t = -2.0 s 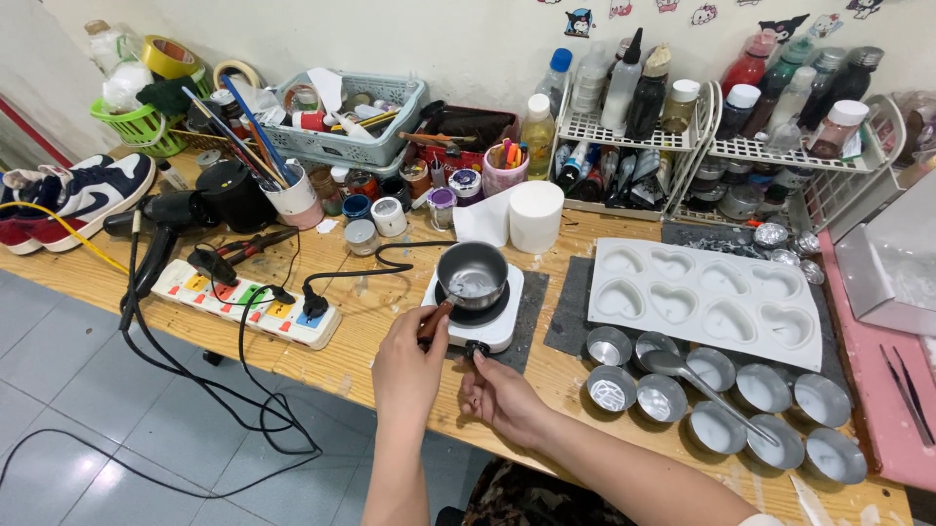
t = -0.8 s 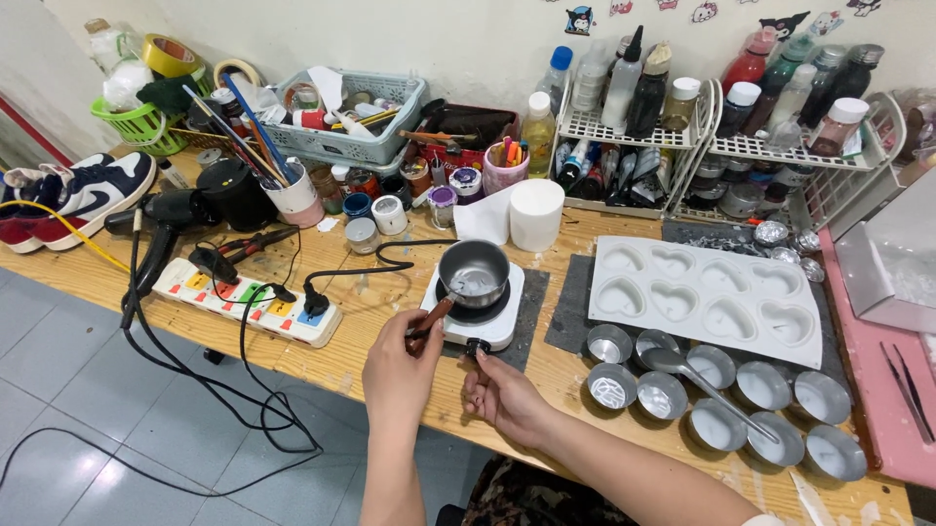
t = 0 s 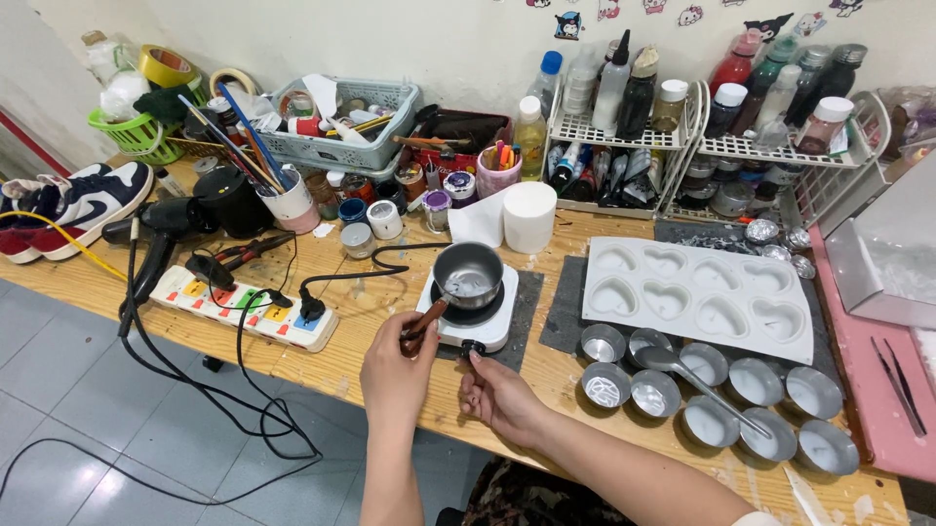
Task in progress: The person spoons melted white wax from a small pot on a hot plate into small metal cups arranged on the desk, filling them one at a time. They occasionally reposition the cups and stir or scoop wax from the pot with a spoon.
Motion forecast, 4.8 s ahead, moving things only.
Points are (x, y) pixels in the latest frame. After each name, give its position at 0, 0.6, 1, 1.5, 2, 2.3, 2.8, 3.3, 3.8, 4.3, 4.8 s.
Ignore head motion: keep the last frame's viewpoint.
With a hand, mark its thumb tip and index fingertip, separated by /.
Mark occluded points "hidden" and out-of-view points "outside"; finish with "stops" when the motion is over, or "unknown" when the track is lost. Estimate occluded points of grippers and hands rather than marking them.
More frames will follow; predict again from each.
metal spoon: (696, 383) (696, 383) (696, 383) (696, 383) (696, 383) (690, 369) (709, 373) (786, 335) (736, 363) (686, 345) (686, 345)
left hand: (435, 326)/(419, 319) (435, 328)/(411, 314) (434, 327)/(413, 313) (440, 329)/(397, 303) (593, 361)/(587, 349) (678, 339)/(674, 331) (657, 307)/(654, 302) (619, 278)/(602, 262) (603, 289)/(588, 292) (602, 288)/(589, 284) (595, 278)/(592, 286)
right hand: (475, 351)/(461, 368) (472, 358)/(462, 367) (472, 360)/(461, 369) (457, 390)/(450, 388) (629, 462)/(623, 450) (709, 375)/(717, 363) (717, 386)/(727, 379) (790, 324)/(779, 341) (720, 363)/(732, 361) (688, 329)/(697, 313) (619, 311)/(628, 270)

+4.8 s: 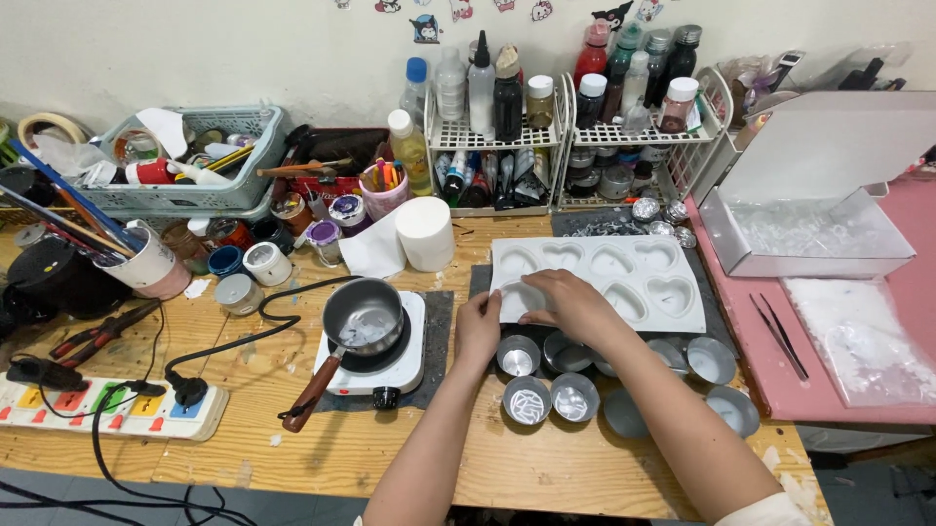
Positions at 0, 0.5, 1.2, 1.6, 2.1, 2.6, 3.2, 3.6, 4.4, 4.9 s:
left hand: (498, 291)/(498, 297) (494, 291)/(499, 300) (500, 294)/(500, 294) (507, 297)/(499, 292) (514, 300)/(510, 296) (514, 301)/(504, 297) (516, 300)/(498, 303) (513, 300)/(493, 297) (513, 299)/(497, 297) (505, 304)/(496, 297)
right hand: (524, 323)/(526, 278) (520, 322)/(520, 280) (523, 323)/(522, 280) (537, 300)/(541, 288) (539, 294)/(541, 287) (538, 297)/(539, 289) (540, 297)/(538, 287) (540, 299)/(537, 290) (540, 300)/(537, 292) (542, 313)/(523, 296)

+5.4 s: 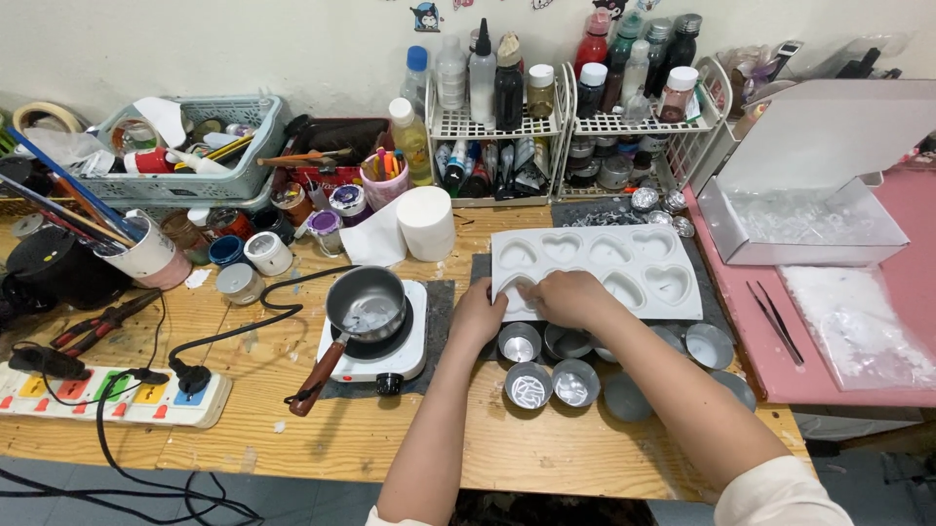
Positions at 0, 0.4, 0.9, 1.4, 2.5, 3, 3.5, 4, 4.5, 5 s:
metal spoon: (588, 343) (588, 343) (588, 343) (588, 343) (699, 307) (727, 290) (740, 286) (742, 284) (760, 282) (777, 273)
left hand: (504, 294)/(495, 292) (506, 292)/(496, 289) (507, 291)/(495, 278) (544, 295)/(535, 292) (558, 299)/(553, 296) (590, 313)/(573, 294) (595, 307)/(573, 279) (621, 322)/(631, 279) (620, 270)/(618, 228) (623, 271)/(628, 235)
right hand: (538, 301)/(529, 295) (543, 306)/(527, 299) (550, 300)/(522, 290) (614, 304)/(588, 294) (648, 316)/(646, 313) (654, 293)/(660, 293) (659, 290)/(664, 291) (660, 289)/(666, 291) (679, 279)/(682, 282) (684, 277)/(686, 281)

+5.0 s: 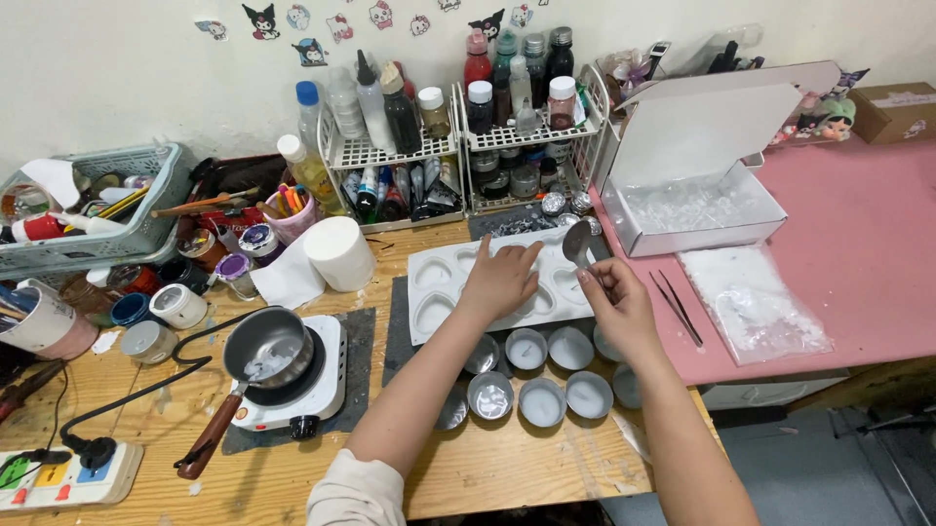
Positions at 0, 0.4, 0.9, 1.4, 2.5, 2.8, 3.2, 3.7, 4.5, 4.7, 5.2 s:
metal spoon: (592, 275) (599, 274) (599, 272) (600, 272) (595, 279) (588, 303) (579, 312) (542, 320) (551, 310) (578, 310) (548, 334)
small metal cup with wax: (525, 349) (525, 349) (525, 349) (525, 349) (525, 349) (525, 349) (525, 349) (525, 349) (497, 331) (474, 324) (474, 325)
left hand: (536, 276)/(537, 241) (569, 310)/(580, 270) (580, 281)/(561, 265) (514, 240)/(503, 222) (445, 271)/(437, 250) (446, 280)/(439, 258) (456, 306)/(456, 292) (464, 325)/(460, 330) (489, 339)/(495, 304) (457, 319)/(475, 298) (439, 309)/(472, 298)
right hand: (581, 277)/(584, 281) (587, 277)/(589, 275) (587, 275)/(589, 276) (585, 276)/(588, 279) (585, 279)/(589, 281) (578, 324)/(581, 315) (576, 332)/(581, 324) (541, 334)/(545, 330) (529, 319)/(525, 315) (570, 294)/(543, 318) (530, 326)/(514, 322)

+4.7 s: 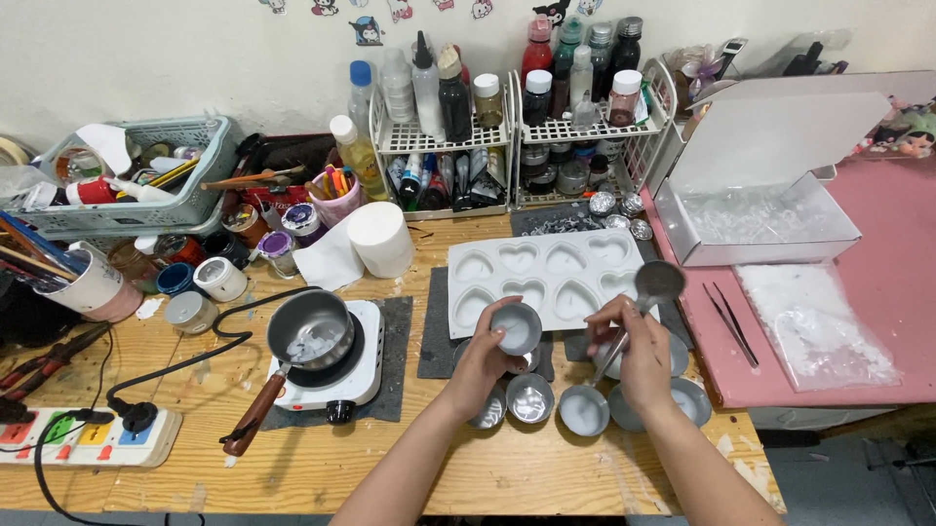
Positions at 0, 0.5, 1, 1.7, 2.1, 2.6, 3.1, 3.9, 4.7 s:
metal spoon: (632, 324) (604, 350) (574, 383) (560, 399) (559, 390) (556, 401) (556, 392) (568, 386) (538, 406)
small metal cup with wax: (515, 329) (515, 330) (511, 336) (500, 340) (501, 340) (502, 344) (498, 341) stops
left hand: (502, 325)/(519, 303) (484, 313)/(516, 302) (477, 311)/(518, 311) (467, 309)/(506, 320) (468, 314)/(504, 320) (467, 312)/(504, 321) (463, 314)/(501, 318) (463, 313)/(504, 319) (455, 311)/(496, 319)
right hand: (623, 307)/(590, 329) (584, 339)/(565, 333) (540, 361)/(535, 347) (527, 388)/(523, 377) (531, 371)/(530, 363) (519, 391)/(526, 386) (526, 372)/(529, 365) (538, 365)/(538, 358) (514, 391)/(512, 383)

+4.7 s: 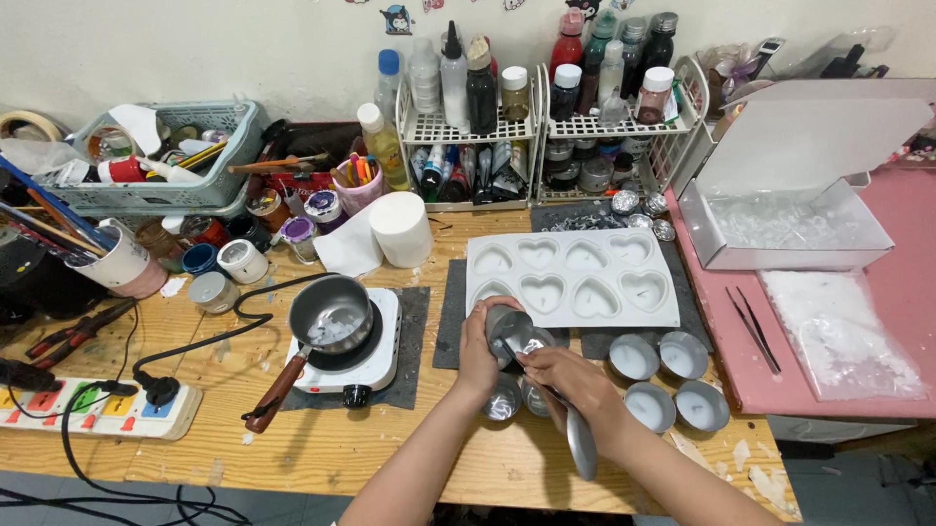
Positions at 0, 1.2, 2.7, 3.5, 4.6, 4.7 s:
metal spoon: (557, 399) (566, 389) (568, 387) (557, 395) (575, 376) (577, 376)
right hand: (533, 383)/(533, 374) (537, 373)/(543, 368) (540, 370)/(537, 356) (532, 389)/(535, 373) (551, 365)/(547, 344) (553, 374)/(540, 346)

